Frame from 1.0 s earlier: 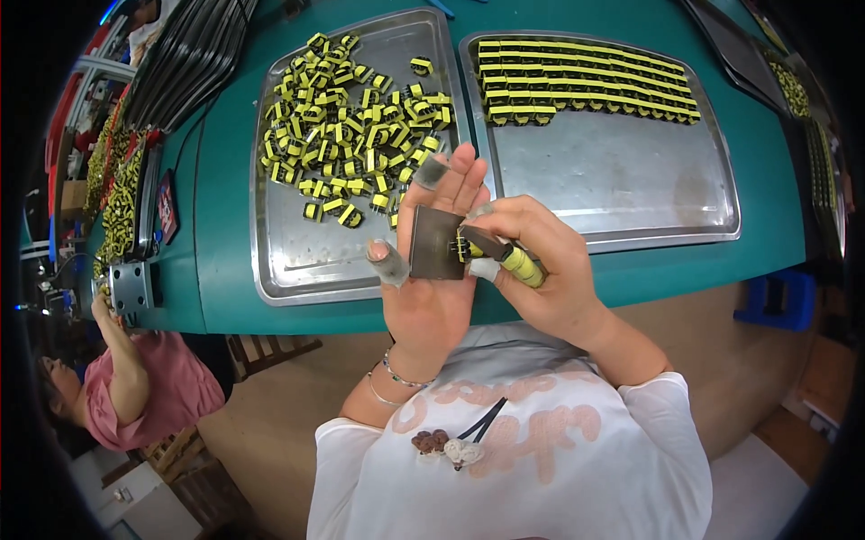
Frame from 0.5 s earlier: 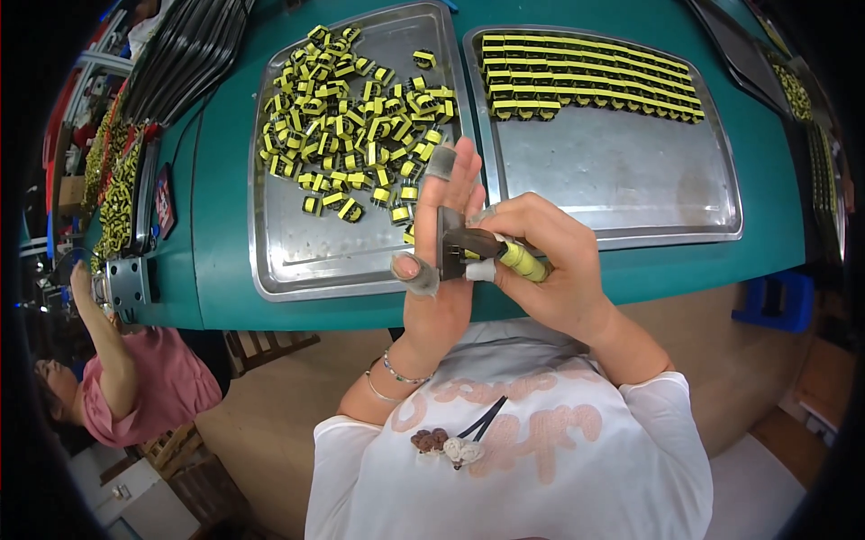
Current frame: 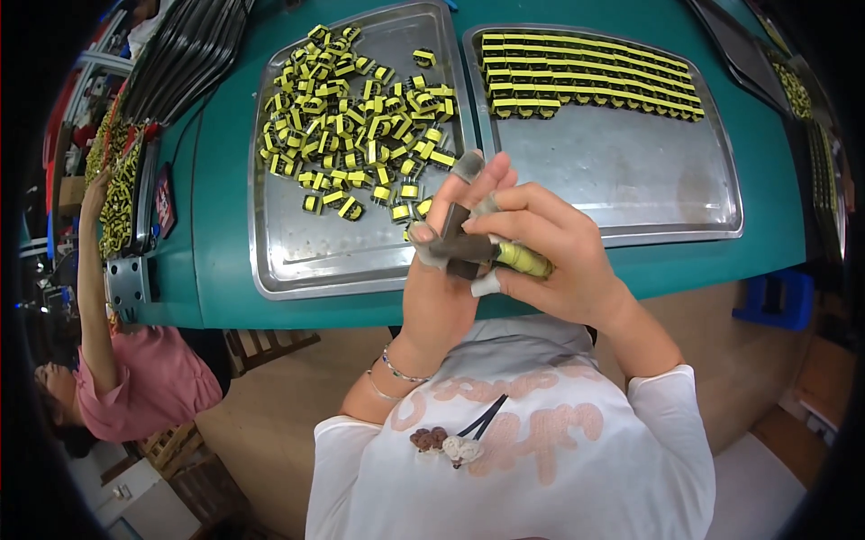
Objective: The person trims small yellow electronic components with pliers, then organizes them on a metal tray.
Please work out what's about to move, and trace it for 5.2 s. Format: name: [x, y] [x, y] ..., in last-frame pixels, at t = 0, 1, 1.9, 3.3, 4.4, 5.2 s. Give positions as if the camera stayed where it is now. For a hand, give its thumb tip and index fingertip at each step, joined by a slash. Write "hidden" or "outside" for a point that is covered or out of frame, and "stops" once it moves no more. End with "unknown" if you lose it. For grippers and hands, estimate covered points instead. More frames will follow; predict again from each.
pliers with yellow-wrapped handles: [497, 251] [583, 104] [517, 245] [533, 234] [525, 239] [546, 192]
dark flat metal plate: [458, 240] [340, 230] [400, 241] [424, 249] [421, 259] [453, 217]
small yellow and black component: [517, 191] [577, 113] [571, 109] stops
small yellow and black component: [351, 208] [351, 211] [444, 231] [478, 235] [470, 232] [521, 207]
left hand: [404, 227]/[472, 158] [351, 225]/[340, 200] [429, 240]/[437, 195] [473, 248]/[472, 211] [483, 247]/[455, 214] [490, 192]/[498, 165]
right hand: [500, 266]/[479, 232] [592, 119]/[590, 93] [531, 260]/[523, 229] [543, 253]/[542, 223] [541, 249]/[536, 226] [523, 225]/[510, 187]

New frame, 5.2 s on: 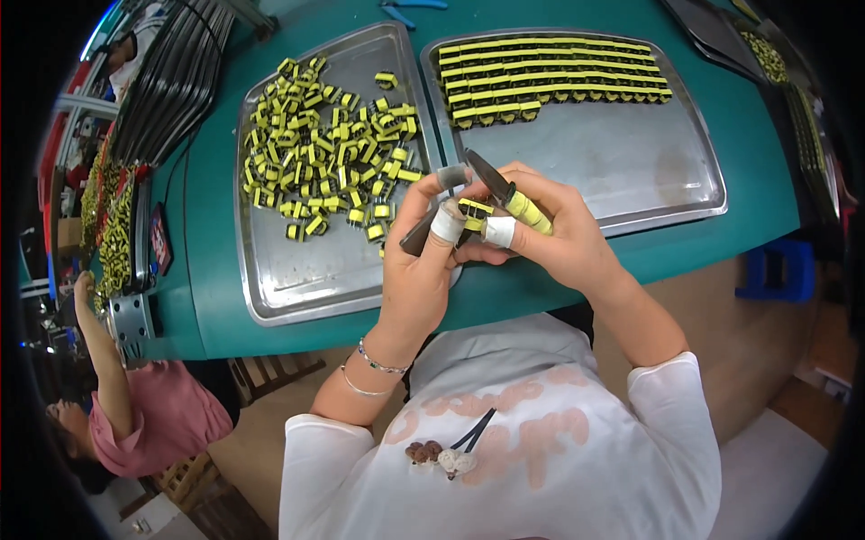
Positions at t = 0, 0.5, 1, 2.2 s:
pliers with yellow-wrapped handles: [508, 196] [520, 209] [473, 236] [466, 245]
small yellow and black component: [474, 215] [489, 209] [442, 233] hidden
left hand: [450, 204]/[460, 176] [389, 209]/[423, 182] [339, 227]/[409, 147] [390, 229]/[438, 151]
right hand: [488, 231]/[473, 196] [491, 236]/[486, 194] [468, 252]/[457, 213] [471, 259]/[450, 226]

